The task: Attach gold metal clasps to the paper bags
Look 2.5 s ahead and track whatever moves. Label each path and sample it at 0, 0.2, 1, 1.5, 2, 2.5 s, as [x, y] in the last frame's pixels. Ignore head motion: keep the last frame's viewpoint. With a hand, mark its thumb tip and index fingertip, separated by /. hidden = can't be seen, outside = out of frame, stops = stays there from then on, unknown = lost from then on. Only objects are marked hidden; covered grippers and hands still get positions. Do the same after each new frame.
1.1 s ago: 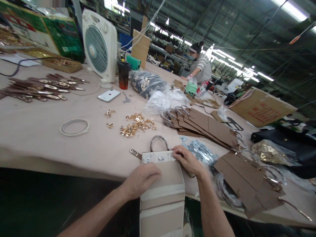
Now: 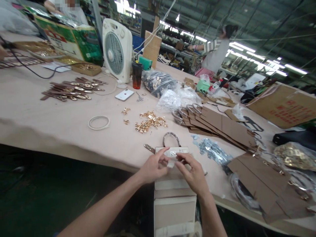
short piece of translucent tape: [171, 163] [171, 163] [173, 152] [162, 154] [160, 153] hidden
left hand: [169, 170]/[169, 149] [169, 170]/[170, 150] [167, 178]/[173, 178] [169, 181]/[171, 182] [165, 177]/[171, 177] [161, 169]/[162, 153]
right hand: [177, 161]/[175, 157] [175, 164]/[173, 163] [175, 151]/[174, 153] [165, 153]/[164, 156] [163, 152]/[161, 152] [163, 151]/[160, 148]

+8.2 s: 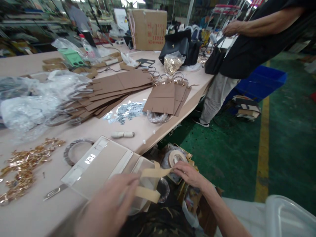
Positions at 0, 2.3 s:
right hand: [175, 171]/[173, 174] outside

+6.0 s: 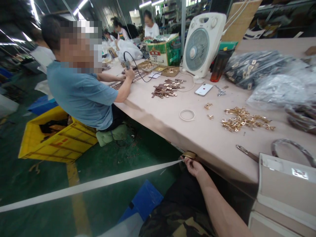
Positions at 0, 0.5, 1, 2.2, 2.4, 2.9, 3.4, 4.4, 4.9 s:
long tape strip with tan backing: [94, 185] [105, 177] [135, 157] [257, 189] [256, 190] [250, 178] [237, 178] [215, 169] [200, 169]
right hand: [188, 156]/[187, 154] [189, 157]/[191, 155] [199, 156]/[197, 154] [269, 184]/[262, 192] [264, 186]/[259, 194] [254, 181]/[249, 185] [245, 187]/[245, 192] [295, 195]/[284, 186] [293, 190]/[285, 188]

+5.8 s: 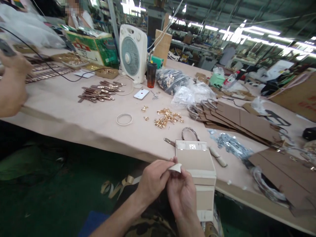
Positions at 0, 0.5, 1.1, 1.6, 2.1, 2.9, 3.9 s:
long tape strip with tan backing: [170, 169] [170, 167] [172, 170] [176, 175] [181, 171] [177, 168] [156, 168]
left hand: [171, 170]/[178, 165] [168, 167]/[171, 174] [171, 171]/[172, 178] [175, 172]/[173, 180] [178, 170]/[177, 179] [174, 169]/[175, 179] [160, 164]/[162, 164]
right hand: [182, 166]/[177, 161] [175, 177]/[178, 161] [176, 173]/[172, 173] [182, 174]/[180, 176] [183, 171]/[181, 169] [180, 171]/[175, 167] [196, 144]/[194, 146]

